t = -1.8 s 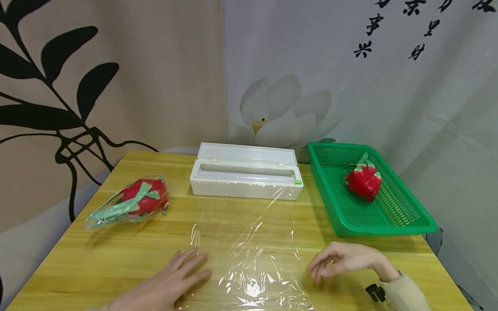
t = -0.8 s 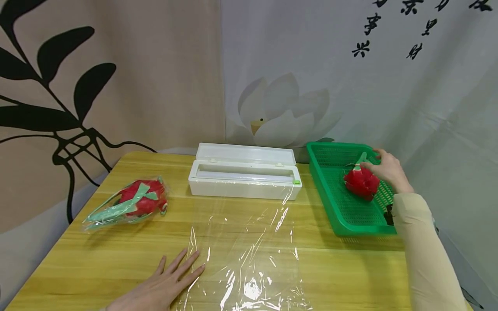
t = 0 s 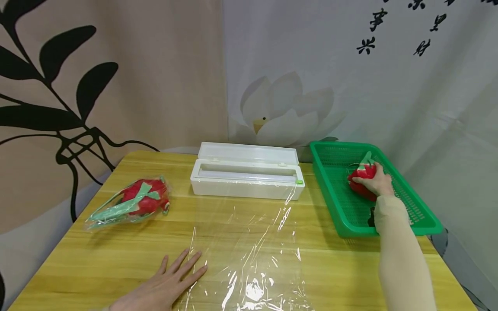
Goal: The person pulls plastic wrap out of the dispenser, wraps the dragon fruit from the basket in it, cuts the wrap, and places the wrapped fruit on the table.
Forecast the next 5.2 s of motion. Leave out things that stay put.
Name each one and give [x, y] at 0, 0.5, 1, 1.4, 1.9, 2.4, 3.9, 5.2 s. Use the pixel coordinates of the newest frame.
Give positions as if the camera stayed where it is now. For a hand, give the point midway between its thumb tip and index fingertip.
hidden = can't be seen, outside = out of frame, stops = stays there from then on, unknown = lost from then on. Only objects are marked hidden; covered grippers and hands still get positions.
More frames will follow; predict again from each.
red dragon fruit with green tips: [364, 180] [365, 180] [367, 170] [362, 157] [340, 149] [309, 164] [246, 239] [248, 232]
right hand: [361, 169] [363, 169] [364, 160] [359, 147] [337, 143] [304, 163] [241, 239] [273, 255]

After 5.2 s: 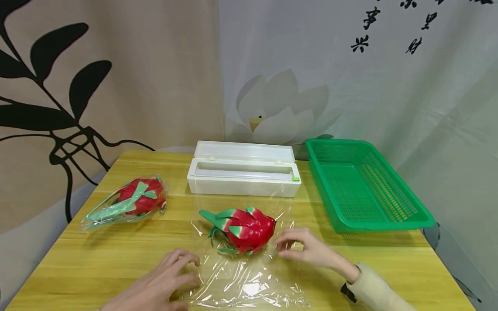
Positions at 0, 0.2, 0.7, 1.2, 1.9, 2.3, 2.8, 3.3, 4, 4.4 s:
red dragon fruit with green tips: [246, 230] [246, 230] [246, 230] [246, 230] [246, 230] [246, 230] [246, 230] [246, 230] [247, 228] [246, 218]
clear plastic wrap sheet: [244, 254] [243, 254] [243, 249] [243, 242] [240, 230] [241, 226] [242, 224] [244, 224] [245, 222] [246, 213]
left hand: [193, 296] [189, 301] [187, 300] [186, 289] [191, 248] [193, 233] [208, 213] [226, 205] [236, 238] [236, 223]
right hand: [271, 252] [277, 288] [291, 295] [291, 276] [277, 220] [268, 214] [262, 216] [258, 226] [258, 234] [255, 216]

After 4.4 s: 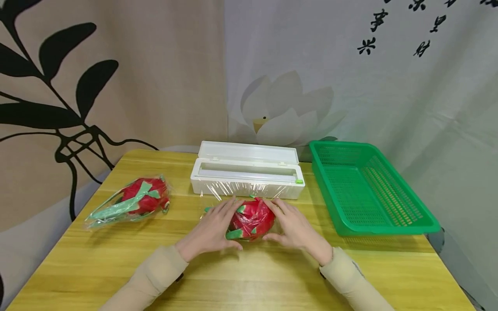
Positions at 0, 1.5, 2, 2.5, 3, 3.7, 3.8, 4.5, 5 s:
red dragon fruit with green tips: [249, 219] [250, 207] stops
left hand: [239, 224] [237, 208] [238, 206] [245, 199] [254, 196] [273, 186] [277, 184] [291, 182] [290, 182]
right hand: [258, 218] [265, 200] [289, 176] stops

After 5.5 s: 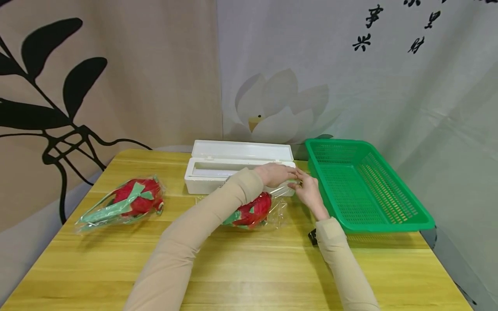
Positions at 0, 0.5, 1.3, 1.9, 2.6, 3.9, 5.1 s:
small green slide cutter: hidden hidden hidden [276, 177] [251, 176] hidden hidden
left hand: [286, 179] [285, 179] [283, 179] [273, 182] [249, 179] [218, 178] [197, 179]

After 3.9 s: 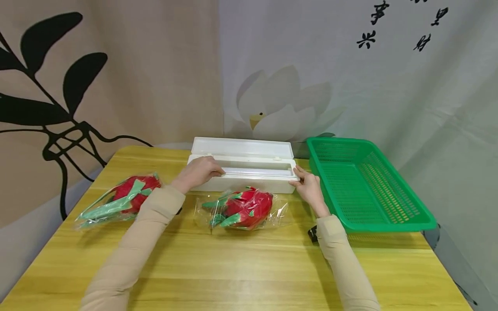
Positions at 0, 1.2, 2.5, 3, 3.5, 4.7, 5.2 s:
left hand: [218, 176] [198, 177] [203, 210] [209, 222] [213, 221] [213, 209] [213, 215]
right hand: [287, 174] [285, 177] [277, 206] [271, 203] [270, 201] [270, 207] [270, 211]

